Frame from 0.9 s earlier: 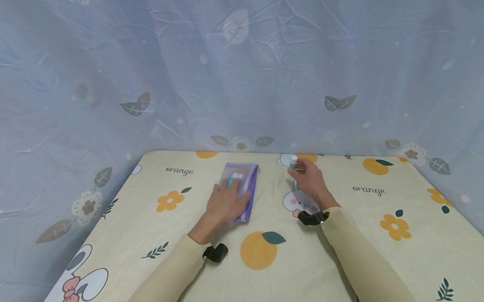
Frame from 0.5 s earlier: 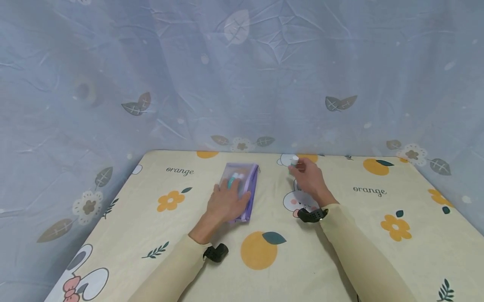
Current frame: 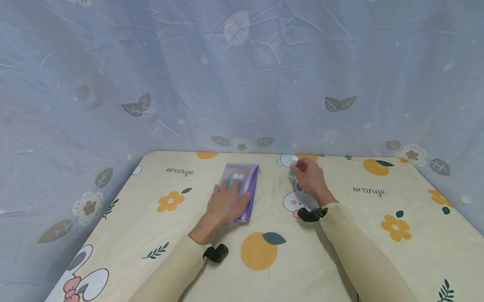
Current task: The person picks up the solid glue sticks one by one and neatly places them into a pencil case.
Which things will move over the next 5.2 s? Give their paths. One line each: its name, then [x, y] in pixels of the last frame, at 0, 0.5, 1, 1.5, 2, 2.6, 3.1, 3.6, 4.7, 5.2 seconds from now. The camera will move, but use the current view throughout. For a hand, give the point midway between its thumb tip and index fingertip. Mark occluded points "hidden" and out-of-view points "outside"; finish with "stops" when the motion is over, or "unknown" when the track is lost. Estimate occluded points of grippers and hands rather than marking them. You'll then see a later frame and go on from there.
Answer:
white and green glue stick: [293, 167] [294, 167] [295, 166] [292, 165] [291, 164] [288, 166] [285, 168] [283, 171] [277, 175] [273, 177]
right hand: [293, 164] [294, 164] [295, 162] [292, 162] [291, 159] [288, 161] [285, 162] [284, 164] [277, 169] [274, 171]

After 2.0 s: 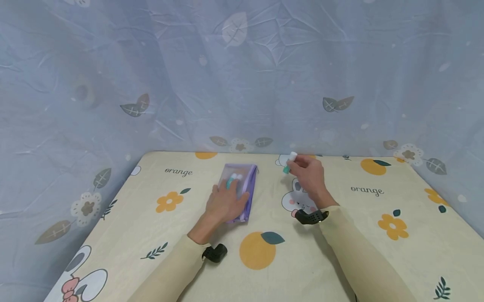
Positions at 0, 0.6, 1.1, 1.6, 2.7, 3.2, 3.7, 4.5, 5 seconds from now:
white and green glue stick: [290, 164] [286, 166] [283, 167] [281, 171] [275, 175] [272, 177] [268, 180] [262, 183] [259, 185]
right hand: [289, 159] [286, 161] [283, 162] [282, 164] [275, 169] [272, 171] [268, 174] [262, 177] [259, 180]

